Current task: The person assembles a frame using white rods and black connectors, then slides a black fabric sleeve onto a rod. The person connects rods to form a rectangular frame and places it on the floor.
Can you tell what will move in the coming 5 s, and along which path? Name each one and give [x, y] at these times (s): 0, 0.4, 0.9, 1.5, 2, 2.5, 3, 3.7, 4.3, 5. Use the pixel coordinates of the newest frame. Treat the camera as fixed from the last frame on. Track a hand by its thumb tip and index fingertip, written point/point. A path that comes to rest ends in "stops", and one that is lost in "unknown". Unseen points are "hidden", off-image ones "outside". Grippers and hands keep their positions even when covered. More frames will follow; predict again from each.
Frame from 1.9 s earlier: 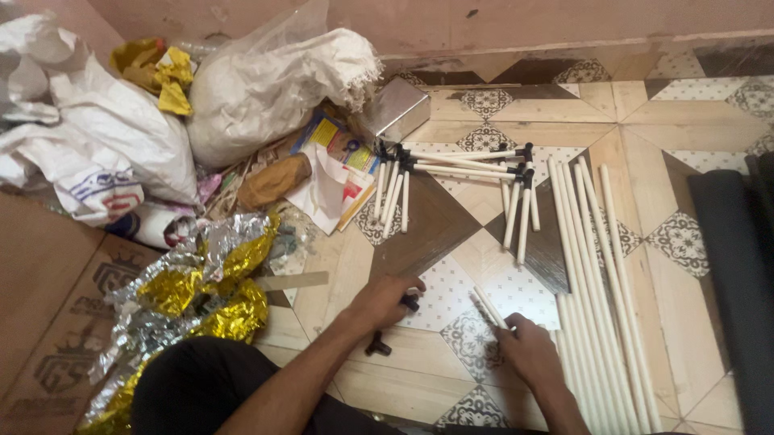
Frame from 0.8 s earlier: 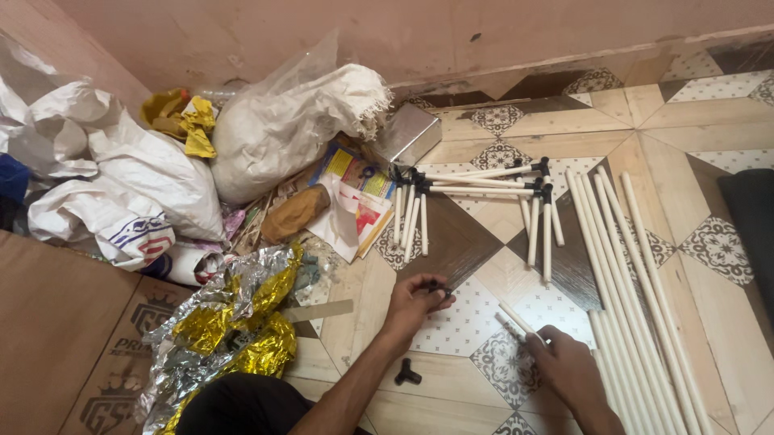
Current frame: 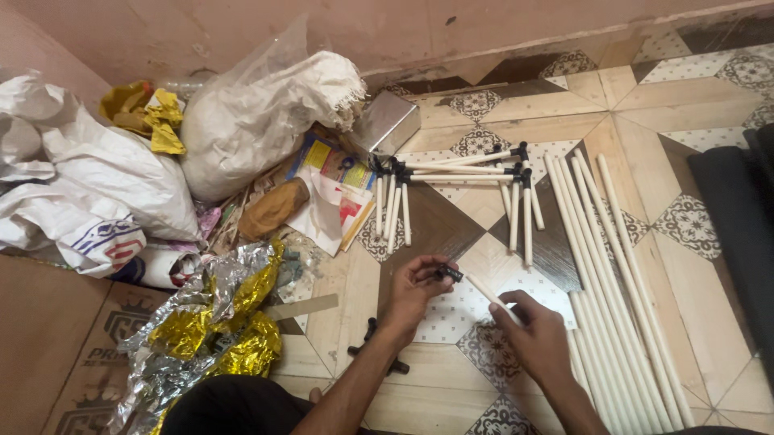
black three-way connector: [447, 273] [459, 275] [459, 274] [455, 276] [456, 274] [458, 292] [459, 295] [454, 267] [459, 290] [462, 289]
short white rod: [503, 308] [506, 310] [507, 309] [489, 323] [490, 323] [490, 333] [489, 334] [477, 340] [462, 349] [465, 351]
left hand: [449, 283]/[447, 261] [461, 283]/[461, 263] [457, 278]/[459, 258] [462, 284]/[463, 262] [466, 282]/[468, 260] [459, 271]/[463, 281] [459, 274]/[461, 284] [465, 294]/[467, 295] [467, 314]/[451, 310] [391, 324]/[378, 311]
right hand: [493, 306]/[499, 304] [500, 308]/[504, 306] [497, 310]/[502, 303] [485, 315]/[478, 338] [487, 313]/[476, 339] [478, 317]/[480, 341] [481, 322]/[485, 345] [500, 313]/[487, 332] [565, 346]/[572, 349] [567, 344]/[581, 353]

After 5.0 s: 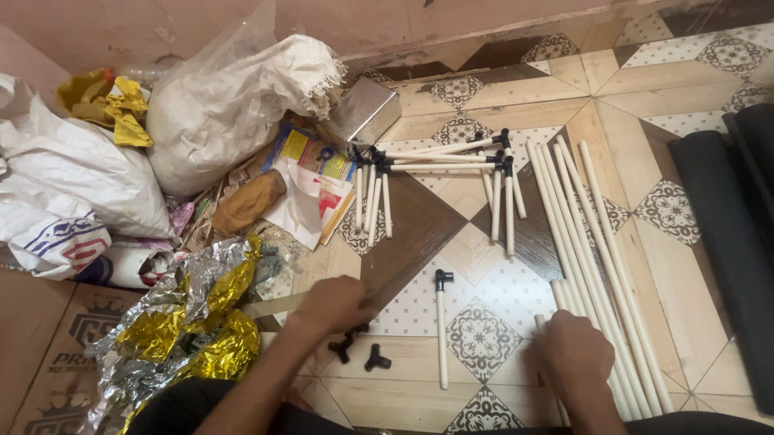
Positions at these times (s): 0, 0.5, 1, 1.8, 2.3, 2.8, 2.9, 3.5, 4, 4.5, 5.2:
black three-way connector: [357, 329] [357, 328] [388, 292] [440, 271] [438, 269] [442, 268] [437, 267] [443, 275] [449, 266] [458, 270] [457, 272]
short white rod: [555, 369] [546, 357] [526, 309] [481, 313] [492, 309] [497, 309] [495, 310] [487, 324] [490, 319] [497, 315] [496, 320]
left hand: [371, 315]/[358, 302] [361, 328]/[354, 312] [385, 293]/[384, 278] [442, 278]/[440, 259] [454, 274]/[446, 263] [455, 270]/[443, 262] [452, 267]/[441, 263] [459, 277]/[447, 270] [465, 273]/[457, 260] [461, 257]/[466, 259] [463, 264]/[457, 277]
right hand: [545, 328]/[559, 336] [525, 328]/[543, 337] [512, 292]/[515, 279] [467, 306]/[464, 286] [471, 301]/[480, 296] [474, 299]/[479, 296] [473, 301]/[478, 298] [473, 306]/[463, 326] [478, 298]/[463, 316] [476, 297]/[488, 313] [481, 293]/[485, 334]

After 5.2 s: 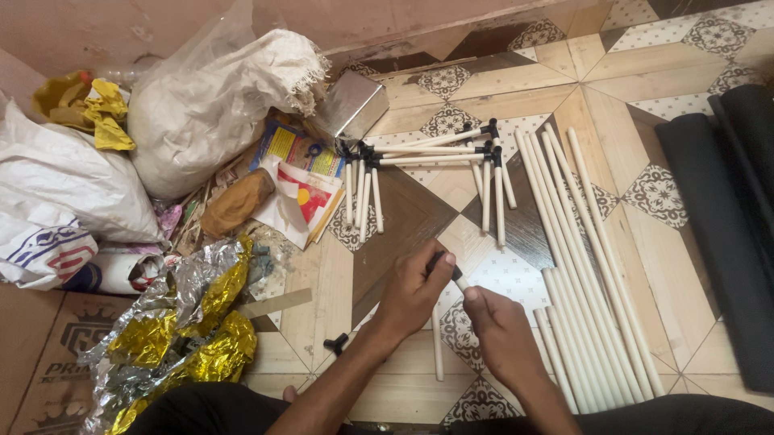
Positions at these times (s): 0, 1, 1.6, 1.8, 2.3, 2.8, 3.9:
black three-way connector: [445, 265] [471, 252] [499, 262] stops
black three-way connector: [336, 344] [336, 344] [336, 344] [336, 344] [338, 350] [358, 284] [381, 240]
short white rod: [483, 312] [490, 307] [514, 316] [519, 319] [512, 317] stops
short white rod: [556, 359] [556, 359] [556, 359] [556, 359] [556, 360] [556, 361] [494, 306]
left hand: [451, 257]/[446, 270] [459, 281]/[442, 245] [373, 320]/[356, 304] [350, 342]/[348, 317] [341, 342]/[343, 329] [364, 299]/[363, 278] [384, 247]/[377, 232]
right hand: [470, 285]/[475, 326] [484, 286]/[471, 310] [505, 289]/[519, 288] [505, 293]/[521, 289] [519, 305]/[535, 308] [550, 332]/[560, 334] [489, 294]/[480, 298]

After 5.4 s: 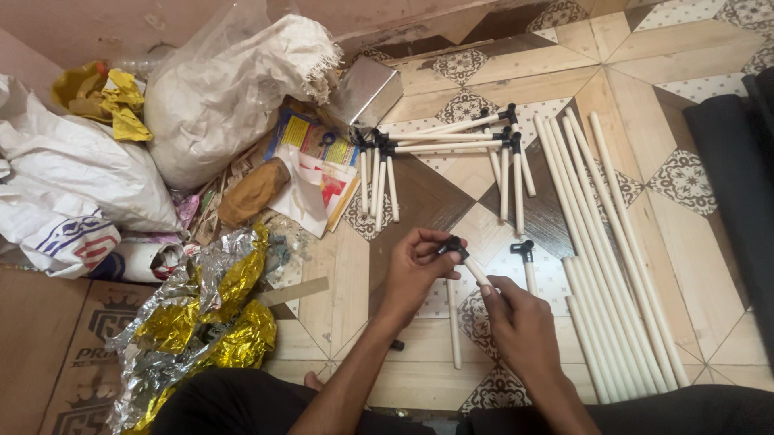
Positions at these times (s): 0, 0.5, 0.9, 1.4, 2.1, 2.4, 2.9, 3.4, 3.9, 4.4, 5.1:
black three-way connector: [453, 248] [453, 258] [456, 263] [458, 259] [457, 258] [457, 257] [456, 257] [519, 244] [553, 252] [549, 255] [542, 259]
black three-way connector: [397, 346] [397, 346] [397, 346] [397, 346] [397, 346] [397, 346] [397, 346] [397, 346] [397, 346] [394, 343] [406, 276]
short white rod: [492, 294] [491, 299] [488, 306] [486, 318] [485, 318] [484, 322] [483, 318] [534, 303] [569, 311] [560, 314] [550, 321]
left hand: [455, 256]/[446, 239] [448, 242]/[449, 236] [453, 245]/[462, 251] [463, 251]/[467, 254] [458, 250]/[459, 253] [460, 252]/[463, 255] [468, 253]/[466, 245] [435, 279]/[420, 253] [379, 352]/[382, 324] [387, 349]/[385, 333] [401, 276]/[403, 267]
right hand: [485, 288]/[484, 281] [478, 291]/[487, 297] [481, 286]/[481, 316] [482, 290]/[485, 323] [479, 291]/[485, 332] [482, 295]/[490, 334] [482, 292]/[475, 328] [535, 283]/[525, 291] [564, 287]/[572, 281] [564, 291]/[572, 286] [586, 326]/[592, 325]

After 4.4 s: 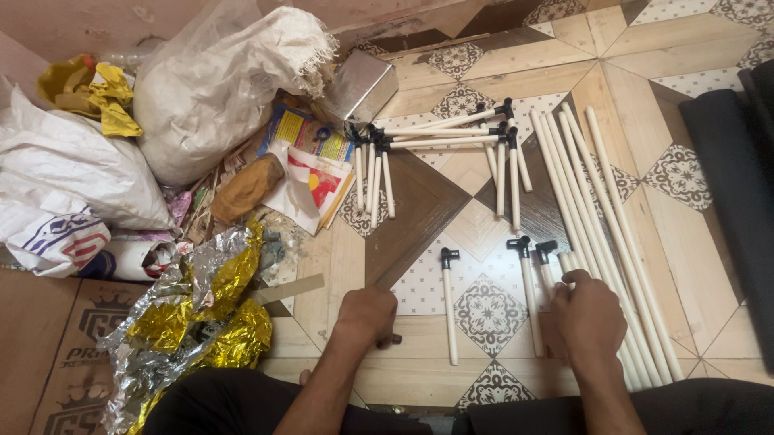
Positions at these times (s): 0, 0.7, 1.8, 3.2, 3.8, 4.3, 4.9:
black three-way connector: [391, 338] [403, 271] [394, 249] [458, 278] [451, 279] [469, 263] [484, 255]
short white rod: [556, 308] [548, 335] stops
short white rod: hidden [582, 345] [536, 301] [489, 321] [487, 369] [501, 324] [511, 312]
left hand: [384, 345]/[381, 328] [398, 271]/[400, 263] [390, 238]/[399, 243] [464, 262]/[459, 280] [460, 269]/[452, 286] [424, 235]/[459, 247] [472, 262]/[483, 242]
right hand: [560, 286]/[568, 281] [581, 320]/[586, 319] [514, 280]/[515, 283] [466, 296]/[468, 310] [464, 297]/[461, 322] [490, 281]/[484, 316] [502, 274]/[498, 306]

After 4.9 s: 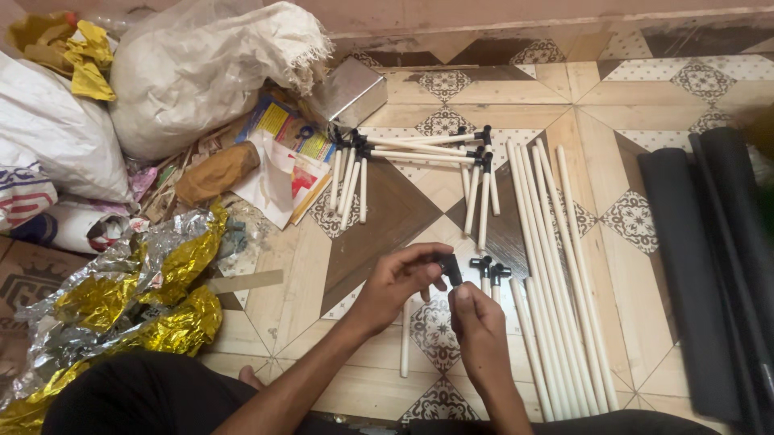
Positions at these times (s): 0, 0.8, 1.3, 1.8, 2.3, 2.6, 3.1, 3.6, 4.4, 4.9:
black three-way connector: [449, 266] [458, 268] [388, 258] [354, 258] [356, 264] [353, 259] [353, 259] [366, 257] [390, 252] [386, 263]
short white rod: [467, 323] [454, 336] [356, 319] [339, 315] [338, 317] [341, 315] [341, 315] [339, 308] [356, 310] [367, 321]
medium-length white rod: [532, 349] [532, 349] [532, 349] [532, 349] [532, 349] [523, 346] [527, 316] [510, 311] [485, 314] [486, 319]
left hand: [437, 270]/[450, 253] [422, 278]/[415, 288] [388, 275]/[375, 290] [357, 280]/[342, 265] [377, 280]/[359, 268] [353, 274]/[340, 257] [349, 283]/[333, 267] [353, 286]/[349, 264] [388, 261]/[394, 254] [406, 264]/[402, 269]
right hand: [463, 287]/[456, 317] [447, 304]/[446, 298] [446, 307]/[447, 300] [502, 314]/[515, 313] [543, 332]/[557, 337] [520, 330]/[529, 335] [520, 307]/[531, 297] [498, 301]/[491, 296] [453, 290]/[460, 287] [448, 300]/[453, 291]

